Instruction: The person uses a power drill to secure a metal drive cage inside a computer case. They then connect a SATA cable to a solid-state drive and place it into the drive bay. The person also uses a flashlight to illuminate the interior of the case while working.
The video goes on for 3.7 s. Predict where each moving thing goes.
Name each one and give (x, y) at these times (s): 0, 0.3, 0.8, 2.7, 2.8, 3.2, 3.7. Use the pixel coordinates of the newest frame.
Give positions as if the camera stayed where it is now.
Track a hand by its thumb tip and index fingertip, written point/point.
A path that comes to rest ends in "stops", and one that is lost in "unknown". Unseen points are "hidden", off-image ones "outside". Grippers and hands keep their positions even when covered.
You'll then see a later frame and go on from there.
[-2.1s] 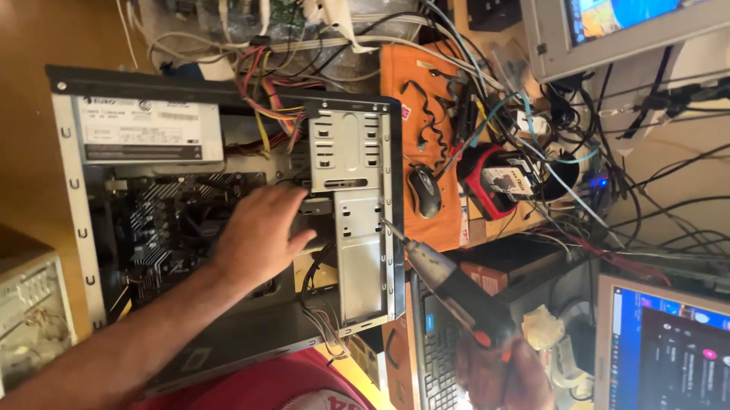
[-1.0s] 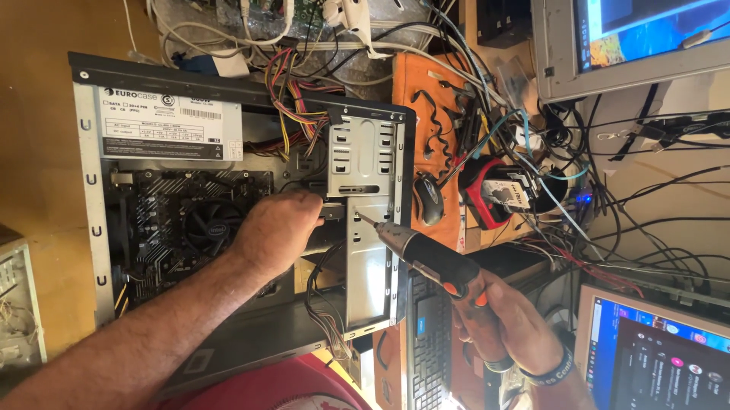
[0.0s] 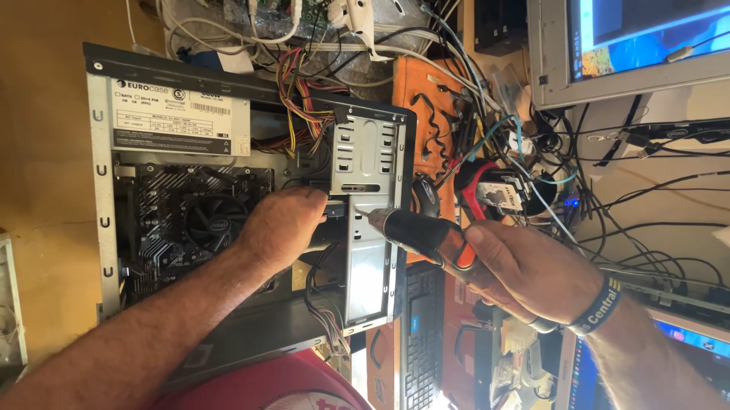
black and orange cordless drill: (436, 241) (435, 241) (435, 239) hidden (472, 317) (435, 294) (425, 289)
left hand: (323, 222)/(311, 216) (323, 223)/(311, 217) (323, 224)/(310, 218) (329, 218)/(323, 201) (330, 220)/(322, 205) (328, 222)/(320, 194) (324, 222)/(331, 197)

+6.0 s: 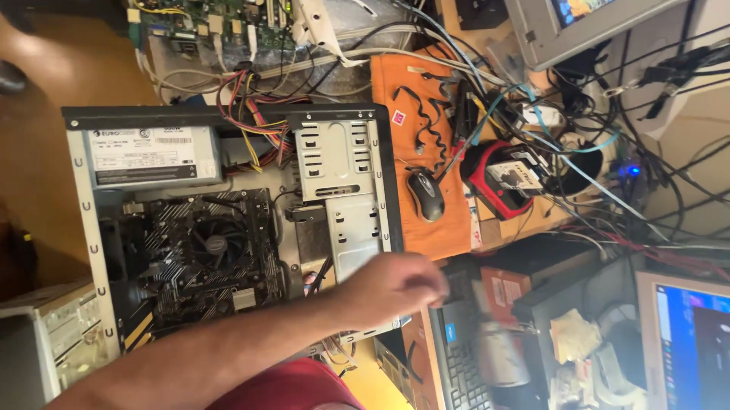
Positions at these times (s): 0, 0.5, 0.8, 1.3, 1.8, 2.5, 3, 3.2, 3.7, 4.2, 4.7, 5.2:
black and orange cordless drill: hidden hidden hidden (440, 394) (442, 375) (403, 264) (397, 262) (395, 261) (386, 246) (382, 230) (373, 226) (376, 225)
left hand: (436, 295)/(444, 292) (359, 283)/(363, 284) (361, 274)/(362, 278) (363, 270)/(366, 274) (328, 236)/(335, 236) (266, 232)/(278, 230) (316, 228)/(334, 210) (320, 227)/(339, 217) (322, 225)/(338, 221) (315, 221)/(340, 215) stops

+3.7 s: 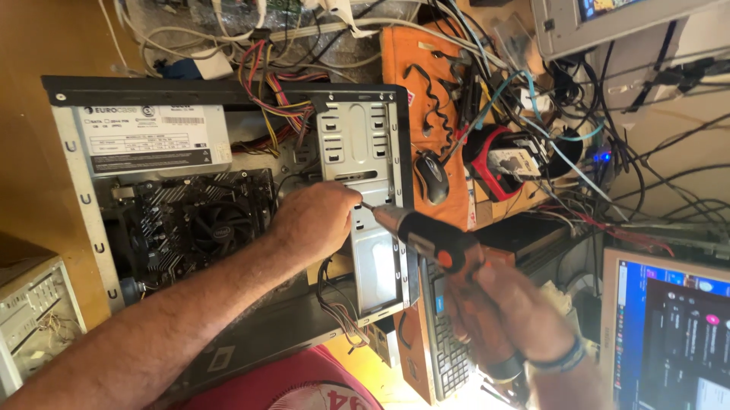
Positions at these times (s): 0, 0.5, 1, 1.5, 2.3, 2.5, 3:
black and orange cordless drill: (443, 244) (437, 227) (433, 225) (435, 223) (501, 269) (502, 272) (499, 280)
left hand: (345, 211)/(360, 207) (337, 207)/(362, 201) (336, 208)/(358, 204) (338, 207)/(360, 203) (325, 220)/(311, 204) (326, 221)/(306, 204) (325, 220)/(303, 206)
right hand: (483, 266)/(451, 290) (474, 243)/(456, 272) (469, 246)/(458, 282) (473, 236)/(450, 262) (578, 311)/(508, 297) (579, 315)/(492, 282) (576, 327)/(489, 280)

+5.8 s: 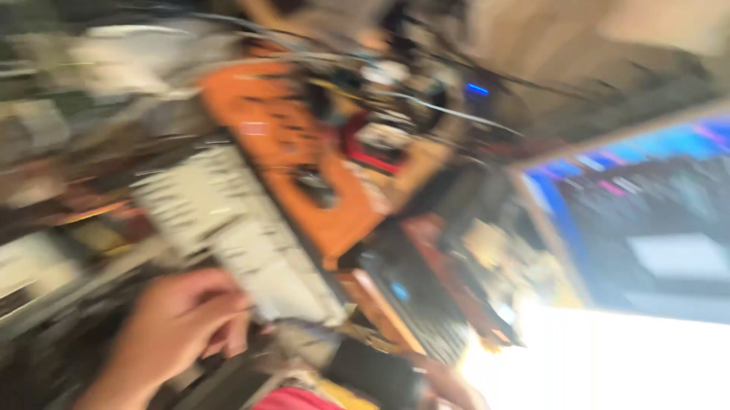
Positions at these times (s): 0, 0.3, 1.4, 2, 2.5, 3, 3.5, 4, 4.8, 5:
black and orange cordless drill: (367, 369) (385, 370) (409, 331) (331, 254) (298, 250) (303, 224) (291, 229) (314, 223) (279, 238) (268, 239)
left hand: (248, 304)/(244, 324) (262, 310)/(263, 315) (289, 305)/(305, 293) (285, 313)/(291, 251) (288, 307)/(287, 253) (267, 308)/(263, 272) (195, 289)/(176, 268) (195, 286)/(177, 280) stops
right hand: outside/(404, 377) (461, 395)/(402, 379) (448, 346)/(417, 345) (373, 267)/(360, 280) (328, 257)/(304, 265) (341, 211)/(333, 261) (320, 210)/(333, 260) (360, 229)/(348, 214) (302, 226)/(314, 262) (294, 239)/(304, 266)

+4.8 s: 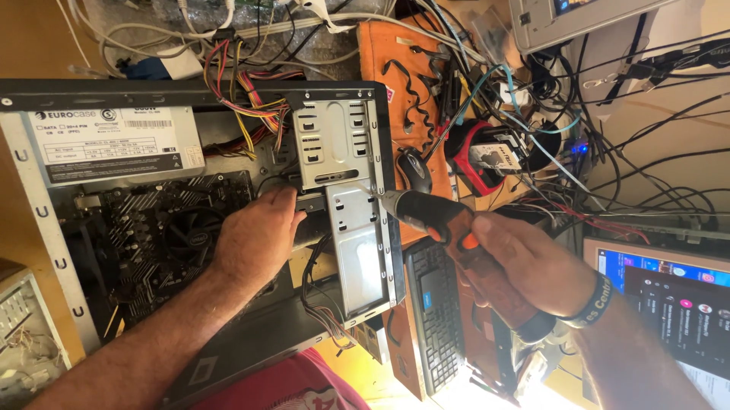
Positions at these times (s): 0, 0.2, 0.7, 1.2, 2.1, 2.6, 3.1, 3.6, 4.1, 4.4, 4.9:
black and orange cordless drill: (439, 220) (440, 219) (426, 231) (423, 232) (412, 225) (398, 261) (470, 270) (427, 284) (418, 284) (436, 299) (472, 384)
left hand: (301, 216)/(288, 204) (301, 216)/(289, 202) (304, 214)/(287, 208) (305, 215)/(286, 210) (305, 215)/(287, 211) (303, 215)/(286, 209) (289, 218)/(286, 194) (298, 214)/(286, 198) (289, 213)/(286, 199) (281, 253)/(270, 210) outside
right hand: (479, 221)/(459, 256) (481, 233)/(458, 257) (477, 243)/(450, 269) (469, 243)/(444, 269) (455, 228)/(435, 266) (445, 275)/(421, 232) (462, 356)/(469, 313) (396, 322)/(419, 305) (388, 322)/(410, 309) (404, 331)/(421, 310) outside/(453, 395)

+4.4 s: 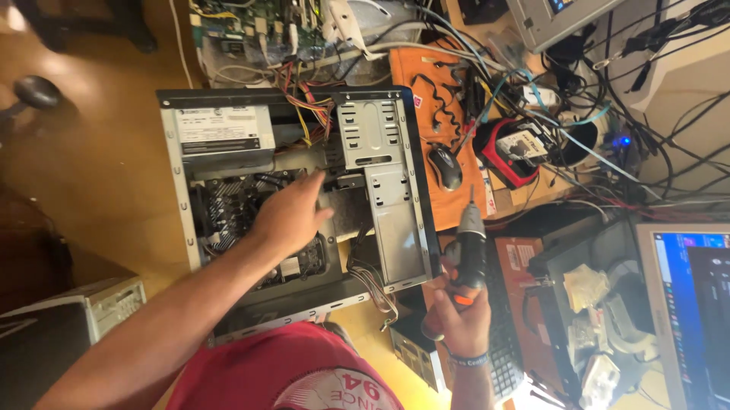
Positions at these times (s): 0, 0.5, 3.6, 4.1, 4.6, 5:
black and orange cordless drill: (468, 264) (510, 348) outside outside outside hidden
left hand: (329, 216)/(321, 182) (281, 360)/(281, 332) unknown
right hand: (439, 293)/(455, 278) (471, 380)/(493, 362) outside outside outside outside

